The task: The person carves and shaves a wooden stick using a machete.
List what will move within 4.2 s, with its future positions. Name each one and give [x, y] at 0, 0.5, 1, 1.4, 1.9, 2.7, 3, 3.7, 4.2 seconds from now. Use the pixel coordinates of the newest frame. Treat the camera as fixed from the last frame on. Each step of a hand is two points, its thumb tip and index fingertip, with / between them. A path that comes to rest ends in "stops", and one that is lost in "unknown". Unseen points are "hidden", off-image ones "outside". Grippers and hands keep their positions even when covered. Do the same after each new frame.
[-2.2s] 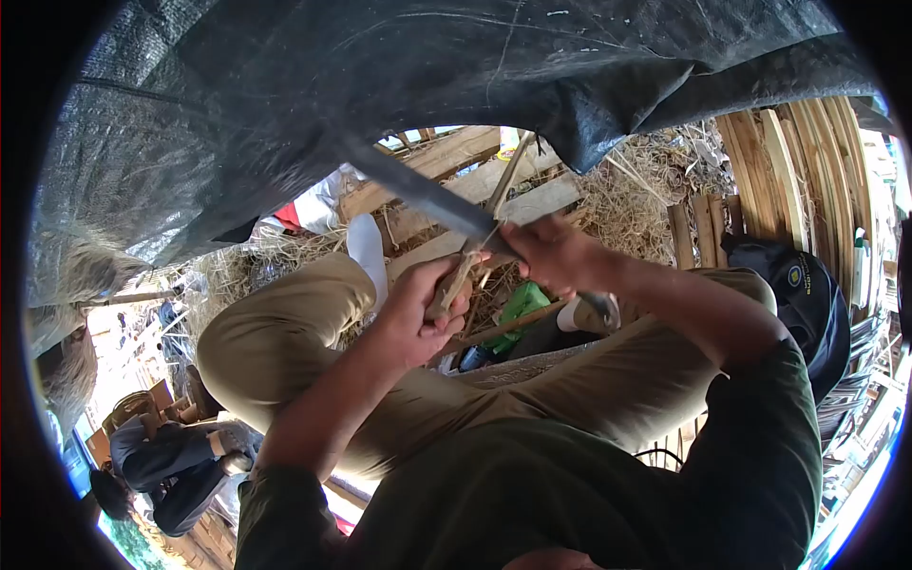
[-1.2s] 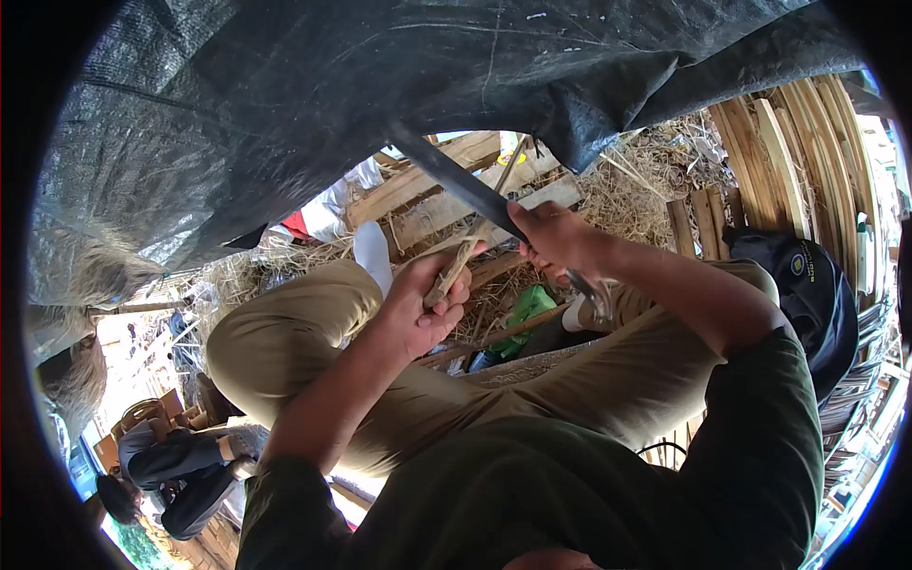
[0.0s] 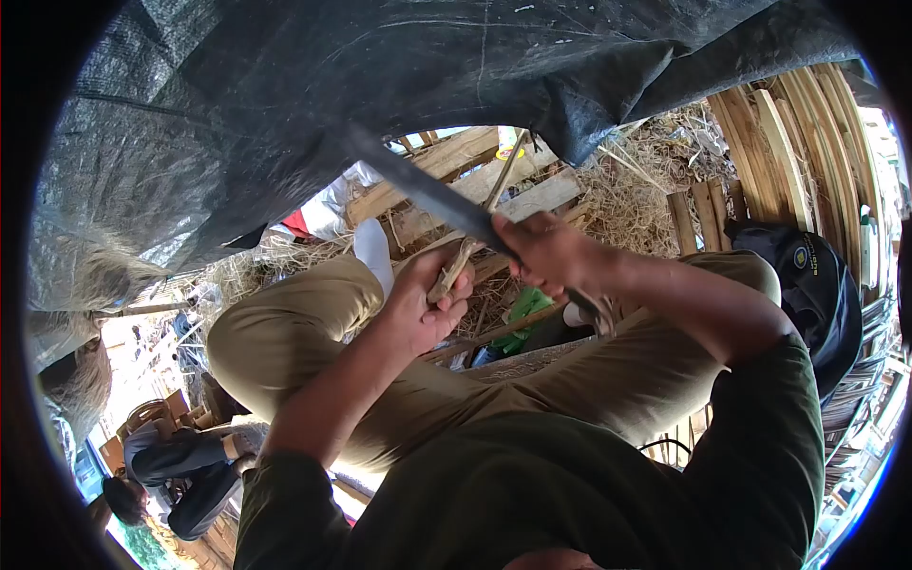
machete: [475, 222] [457, 242] [479, 218] [489, 213] [461, 237] [464, 237] [461, 247] [471, 211] [506, 197]
left hand: [454, 247]/[464, 256] [458, 260]/[479, 258] [451, 249]/[459, 259] [451, 246]/[456, 258] [453, 253]/[467, 255] [455, 248]/[483, 244] [474, 243]/[500, 245] [465, 255]/[487, 256] [478, 247]/[494, 258]
right hand: [497, 224]/[516, 263] [481, 241]/[503, 296] [495, 226]/[520, 272] [494, 218]/[515, 268] [492, 232]/[515, 286] [466, 246]/[486, 294] [472, 247]/[489, 305] [505, 233]/[539, 285] [520, 204]/[544, 231]

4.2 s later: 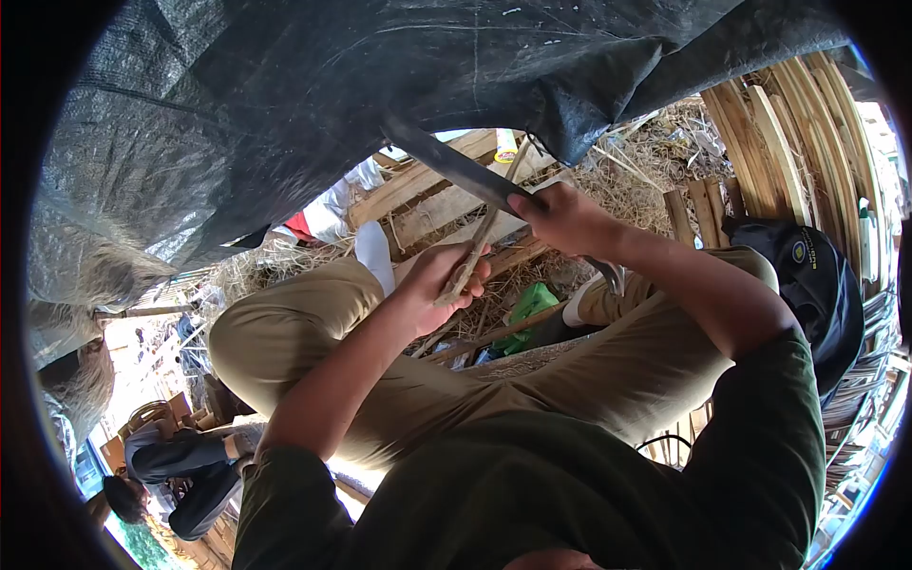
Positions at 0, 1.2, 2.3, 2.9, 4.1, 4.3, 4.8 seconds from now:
machete: [499, 192] [470, 197] [492, 184] [488, 203] [479, 226] [482, 225] [463, 242]
flat wooden stick: [486, 225] [464, 219] [465, 215] [471, 221] [485, 233] stops
left hand: [472, 242]/[489, 252] [443, 232]/[466, 243] [445, 232]/[468, 241] [448, 235]/[471, 244] [468, 253]/[479, 275] [471, 255]/[484, 270] [465, 242]/[472, 253]
right hand: [512, 199]/[537, 226] [487, 201]/[520, 237] [506, 188]/[530, 229] [502, 202]/[535, 240] [484, 246]/[530, 264] [484, 238]/[528, 261] [475, 256]/[534, 285]

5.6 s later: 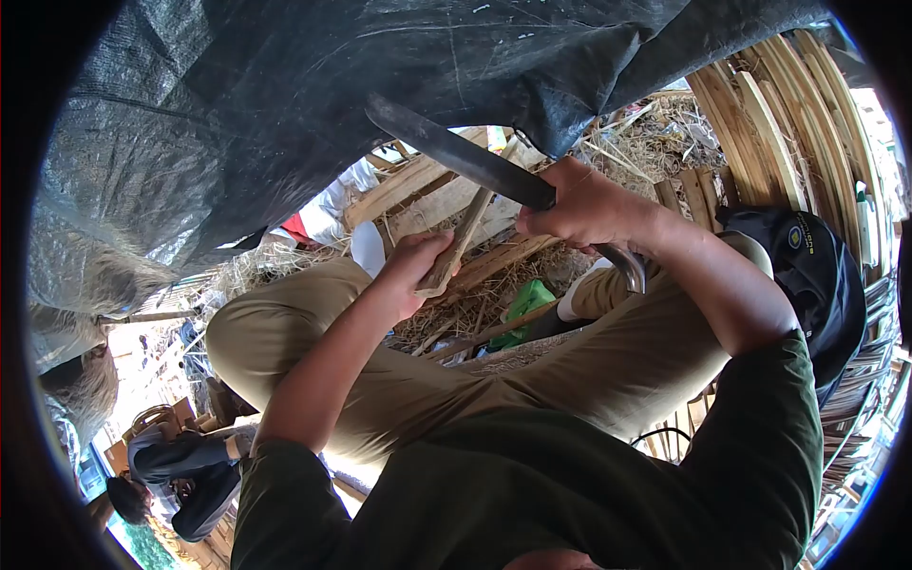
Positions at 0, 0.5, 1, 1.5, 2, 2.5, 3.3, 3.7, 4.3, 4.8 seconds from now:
machete: [507, 180] [494, 200] [467, 194] [472, 178] [454, 187] [462, 169] [457, 172] [473, 171] [431, 205] [471, 170]
flat wooden stick: [473, 215] [462, 217] [438, 214] [435, 206] [430, 208] [418, 205] [422, 205] [425, 209] [434, 215] [427, 209]
left hand: [448, 231]/[457, 248] [443, 238]/[464, 247] [421, 239]/[432, 252] [422, 242]/[430, 250] [418, 246]/[429, 253] [406, 240]/[416, 241] [410, 243]/[421, 243] [414, 243]/[425, 246] [428, 248]/[438, 251] [416, 241]/[427, 244]
right hand: [518, 224]/[540, 224] [520, 224]/[531, 220] [500, 224]/[508, 212] [489, 186]/[518, 200] [471, 193]/[511, 205] [473, 178]/[506, 199] [475, 181]/[509, 199] [495, 194]/[504, 183] [457, 204]/[495, 223] [480, 191]/[510, 192]

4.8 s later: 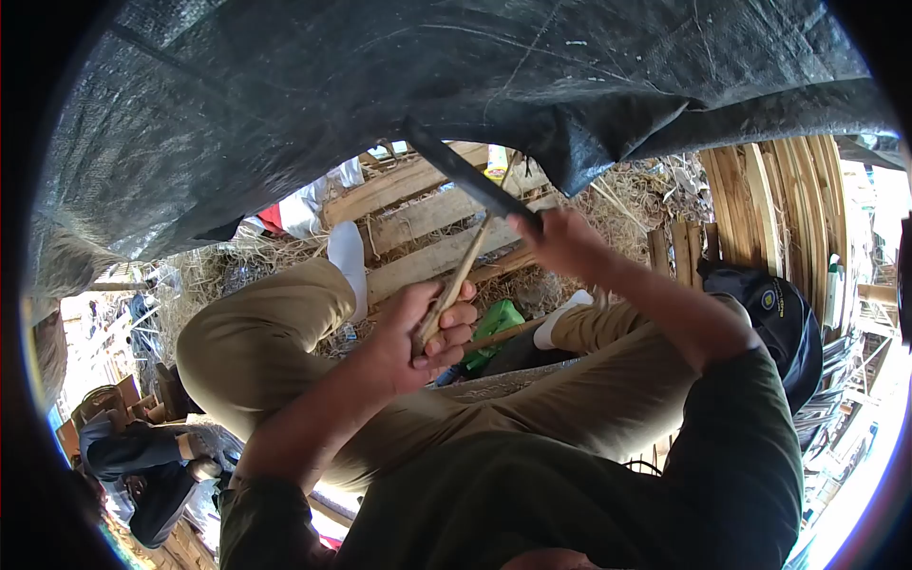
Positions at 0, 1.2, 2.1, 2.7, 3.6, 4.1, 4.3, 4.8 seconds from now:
machete: [502, 204] [495, 204] [489, 211] [481, 218] [479, 225] [484, 223] [500, 205] [475, 225]
right hand: [510, 230]/[535, 234] [517, 225]/[526, 219] [507, 232]/[522, 243] [505, 244]/[518, 246] [503, 256]/[521, 258] [509, 250]/[527, 236] [513, 246]/[529, 243] [512, 260]/[531, 258]

